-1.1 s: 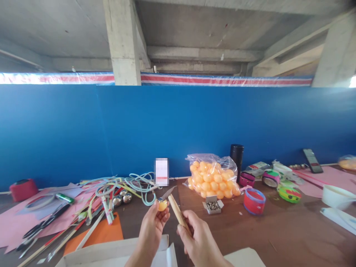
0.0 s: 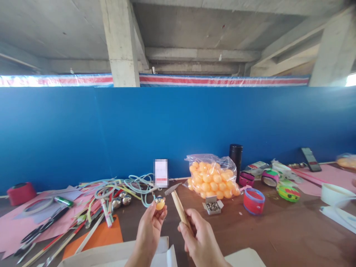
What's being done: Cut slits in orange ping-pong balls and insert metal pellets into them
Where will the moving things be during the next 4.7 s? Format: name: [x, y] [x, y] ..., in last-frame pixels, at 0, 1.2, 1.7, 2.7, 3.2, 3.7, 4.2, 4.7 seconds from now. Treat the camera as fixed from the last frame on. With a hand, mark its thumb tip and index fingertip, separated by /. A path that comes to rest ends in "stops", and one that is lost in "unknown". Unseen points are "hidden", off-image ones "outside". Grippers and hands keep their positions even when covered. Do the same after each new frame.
small wooden-handled hammer: [182, 215] [179, 220] [180, 218] [178, 220] [185, 220] [184, 239] [183, 242] [182, 244]
right hand: [182, 222]/[182, 222] [182, 228]/[180, 223] [182, 228]/[180, 224] [182, 229]/[180, 226] [184, 222]/[182, 222] [183, 239]/[180, 235] [186, 239]/[184, 241] [209, 205]/[207, 205]

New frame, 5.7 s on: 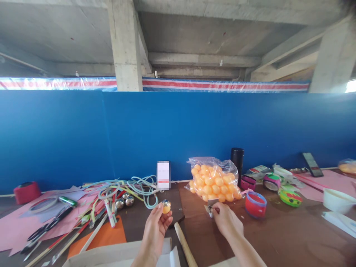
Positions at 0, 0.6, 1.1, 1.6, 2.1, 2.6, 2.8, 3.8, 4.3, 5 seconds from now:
orange ping-pong ball with metal studs: [166, 207] [166, 207] [167, 207] [167, 207] [168, 207] [168, 207] [168, 207] [178, 213] [179, 215] [181, 215]
left hand: [163, 206]/[163, 204] [164, 206]/[164, 204] [163, 205]/[164, 204] [164, 206]/[164, 204] [164, 206]/[164, 204] [165, 206]/[165, 204] [165, 206]/[165, 204] [173, 211]/[179, 206] [175, 212]/[181, 207] [177, 213]/[183, 209]
right hand: [216, 209]/[213, 211] [215, 208]/[214, 212] [216, 207]/[214, 211] [215, 208]/[214, 211] [215, 207]/[214, 211] [216, 206]/[214, 211] [217, 203]/[215, 206] [189, 211]/[191, 219] [189, 213]/[189, 218] [188, 215]/[189, 219]

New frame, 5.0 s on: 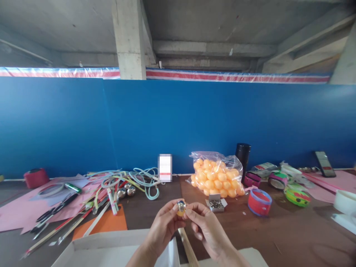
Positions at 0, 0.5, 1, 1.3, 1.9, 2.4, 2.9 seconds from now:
left hand: [177, 206]/[184, 202] [178, 206]/[184, 201] [178, 206]/[184, 201] [178, 207]/[183, 201] [180, 206]/[185, 200] [180, 206]/[185, 199] [174, 202]/[178, 197]
right hand: [188, 209]/[189, 213] [188, 209]/[190, 213] [188, 209]/[190, 214] [188, 209]/[190, 213] [188, 207]/[191, 214] [188, 206]/[192, 212] [183, 215]/[186, 213]

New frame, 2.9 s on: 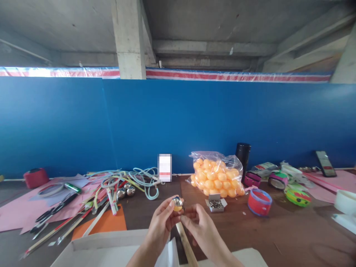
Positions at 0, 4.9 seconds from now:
orange ping-pong ball with metal studs: [177, 203] [181, 210]

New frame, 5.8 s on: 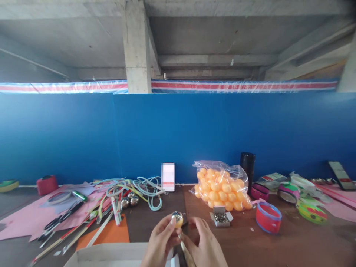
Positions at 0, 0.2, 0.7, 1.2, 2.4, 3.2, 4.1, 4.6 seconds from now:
orange ping-pong ball with metal studs: [177, 219] [169, 213] [167, 211] [164, 210] stops
small wooden-handled hammer: [188, 254] [186, 250] [193, 232] [186, 227] [185, 228] stops
left hand: [175, 220]/[179, 217] [166, 216]/[167, 212] [165, 216]/[164, 206] [161, 214]/[161, 204] [162, 214]/[161, 208] stops
right hand: [188, 236]/[187, 225] [192, 260]/[194, 256] [192, 239]/[190, 236] [187, 234]/[183, 226] [187, 236]/[182, 229] [185, 237]/[181, 233] [184, 239]/[181, 233] [185, 236]/[183, 232]

